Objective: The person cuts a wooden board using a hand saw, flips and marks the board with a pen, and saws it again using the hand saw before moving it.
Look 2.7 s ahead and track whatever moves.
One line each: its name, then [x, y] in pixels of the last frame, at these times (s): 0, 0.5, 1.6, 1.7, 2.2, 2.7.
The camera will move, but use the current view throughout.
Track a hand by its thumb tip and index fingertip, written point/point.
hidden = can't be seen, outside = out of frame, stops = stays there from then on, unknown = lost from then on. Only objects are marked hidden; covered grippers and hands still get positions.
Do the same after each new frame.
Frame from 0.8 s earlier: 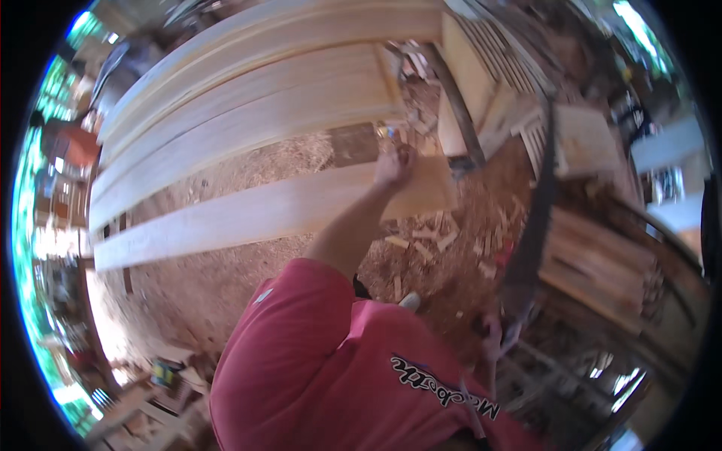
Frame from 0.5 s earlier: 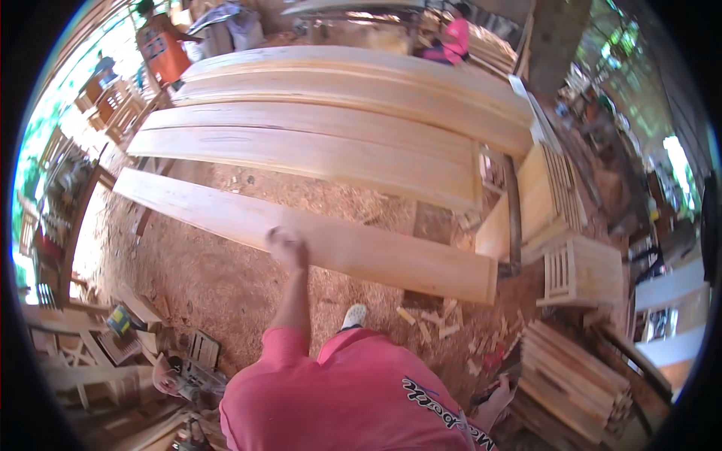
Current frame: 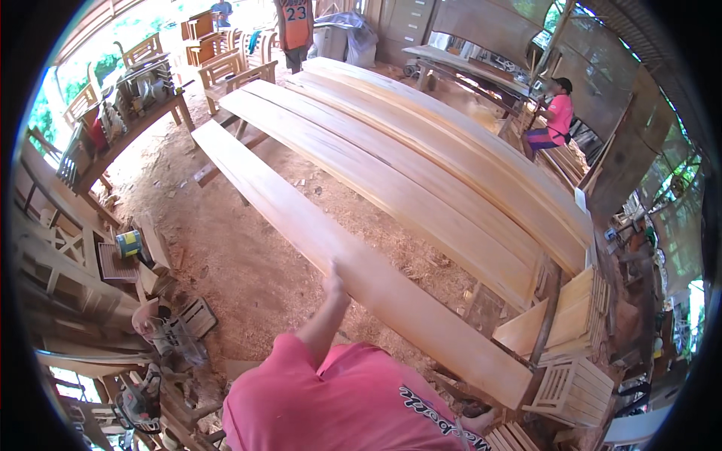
long pale wooden board: [333, 248] [320, 252] [413, 144] [451, 134] [465, 321] [371, 301]
left hand: [333, 259]/[340, 263] [274, 231]/[289, 235] [380, 203]/[401, 223] [444, 183]/[442, 223] [514, 371]/[477, 349] [436, 350]/[409, 329]
right hand: [498, 402]/[489, 397] [505, 405]/[503, 402] outside outside outside outside

